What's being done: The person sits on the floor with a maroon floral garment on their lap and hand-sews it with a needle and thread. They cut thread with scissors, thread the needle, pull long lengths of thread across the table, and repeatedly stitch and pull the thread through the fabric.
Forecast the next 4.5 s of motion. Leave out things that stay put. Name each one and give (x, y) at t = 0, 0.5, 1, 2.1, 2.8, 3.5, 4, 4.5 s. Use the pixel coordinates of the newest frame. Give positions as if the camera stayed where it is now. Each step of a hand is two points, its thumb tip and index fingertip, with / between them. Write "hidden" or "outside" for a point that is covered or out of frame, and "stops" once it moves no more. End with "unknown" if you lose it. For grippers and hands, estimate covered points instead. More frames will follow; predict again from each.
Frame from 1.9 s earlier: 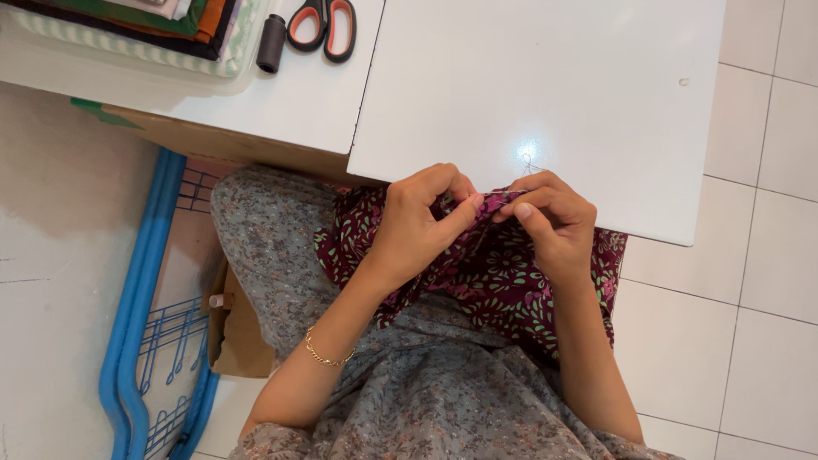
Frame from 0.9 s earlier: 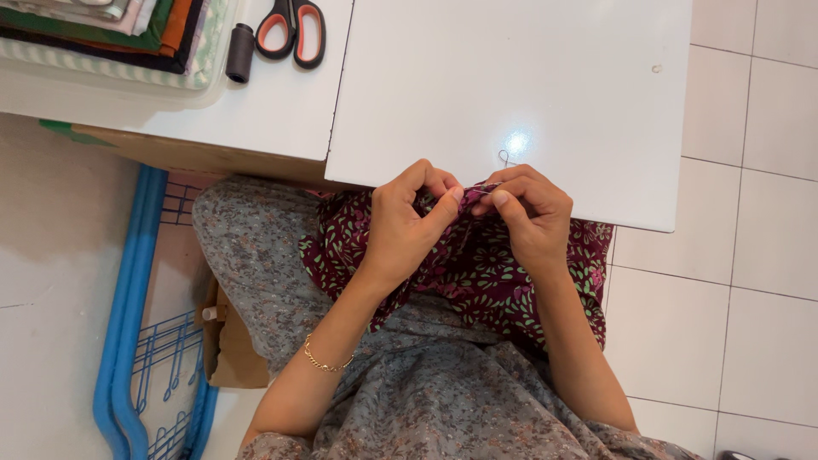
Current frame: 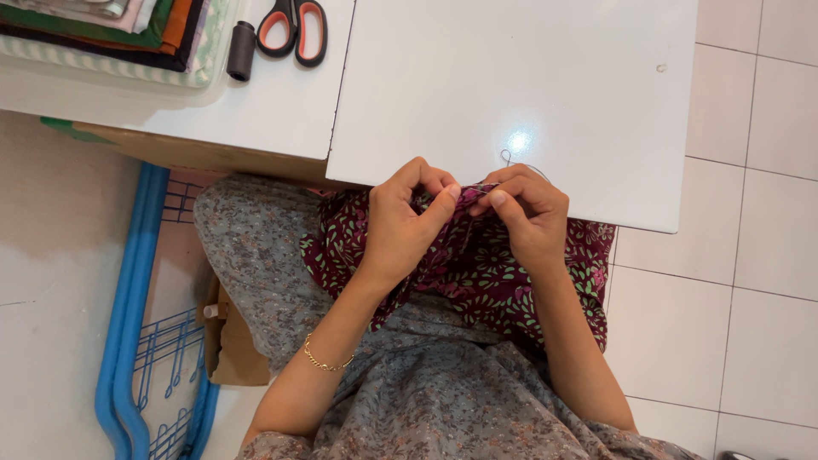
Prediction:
sewing needle: (482, 185) (478, 185) (477, 186) (477, 185) (525, 187) hidden hidden (439, 147)
long dark thread: (509, 158) (509, 159) (508, 159) (553, 194) (503, 193) (568, 146) (579, 27) (579, 20)
left hand: (454, 187)/(435, 199) (450, 185)/(432, 198) (450, 184)/(432, 198) (467, 195)/(467, 181) (469, 188)/(469, 183) (424, 150)/(433, 151) (414, 158)/(423, 159) (433, 157)/(440, 156)
right hand: (493, 192)/(486, 201) (489, 192)/(483, 204) (487, 192)/(482, 202) (473, 203)/(475, 199) (523, 202)/(536, 225) (745, 134)/(769, 157) outside (445, 146)/(443, 147)

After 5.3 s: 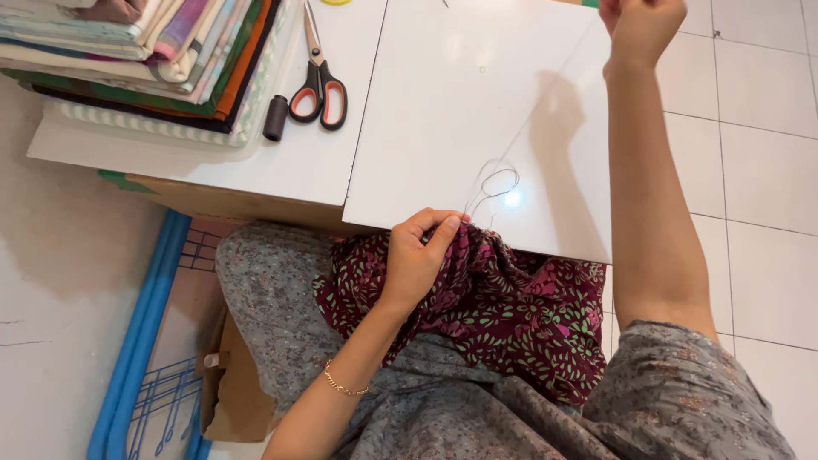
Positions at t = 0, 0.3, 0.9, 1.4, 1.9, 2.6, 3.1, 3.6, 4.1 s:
sewing needle: (559, 69) (589, 37) hidden hidden hidden hidden hidden hidden hidden
long dark thread: (509, 166) (512, 162) (536, 125) (516, 132) (536, 135) (539, 129) (537, 126) (501, 173) (496, 163)
right hand: outside (589, 39)/(587, 37) (474, 193)/(460, 191) (538, 90)/(540, 100) (548, 97)/(544, 88) (480, 216)/(486, 220) (480, 193)/(494, 198) (498, 173)/(502, 182) (508, 138)/(519, 149)

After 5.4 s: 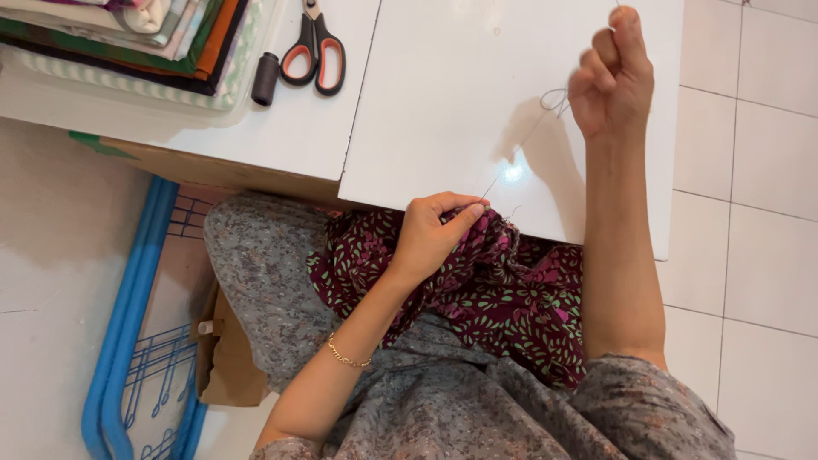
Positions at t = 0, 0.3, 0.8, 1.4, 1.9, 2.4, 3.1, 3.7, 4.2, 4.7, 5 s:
sewing needle: hidden hidden hidden hidden hidden outside (656, 52) (669, 59) (520, 155) (491, 211) (494, 214)
long dark thread: (544, 115) (535, 98) (556, 106) (524, 114) (524, 114) (524, 114) (514, 130) (512, 128) (519, 109) (528, 119) (523, 121)
left hand: (479, 208)/(485, 204) (481, 213)/(487, 208) (493, 223)/(500, 218) (474, 214)/(482, 211) (483, 220)/(491, 215) (477, 208)/(478, 202) (477, 203)/(477, 201) (474, 208)/(475, 206) (467, 202)/(465, 189) (446, 219)/(452, 213) (474, 241)/(450, 227)
right hand: (631, 6)/(617, 19) outside (671, 0)/outside (572, 64)/(580, 60) (507, 216)/(510, 223) (589, 157)/(586, 158) (650, 37)/(669, 43) (675, 57)/(669, 63) (536, 157)/(536, 161) (504, 217)/(496, 221) (507, 226)/(500, 228)

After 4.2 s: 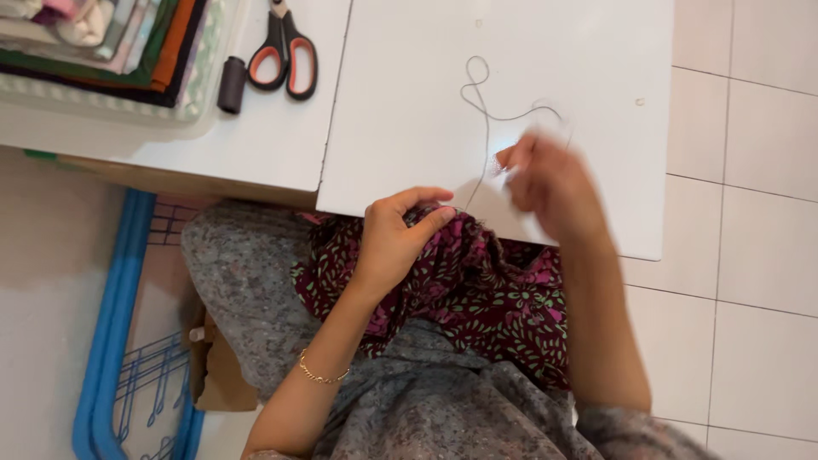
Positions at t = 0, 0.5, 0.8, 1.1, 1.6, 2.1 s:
sewing needle: (500, 167) (471, 228) (473, 232) (471, 232) stops
left hand: (451, 212)/(449, 198) (430, 231)/(436, 224) (459, 253)/(434, 240) (450, 233)/(433, 235) (449, 234)/(437, 210) (448, 231)/(436, 197)
right hand: (522, 163)/(522, 166) (491, 226)/(482, 230) (494, 235)/(487, 237) (487, 242)/(488, 249) stops

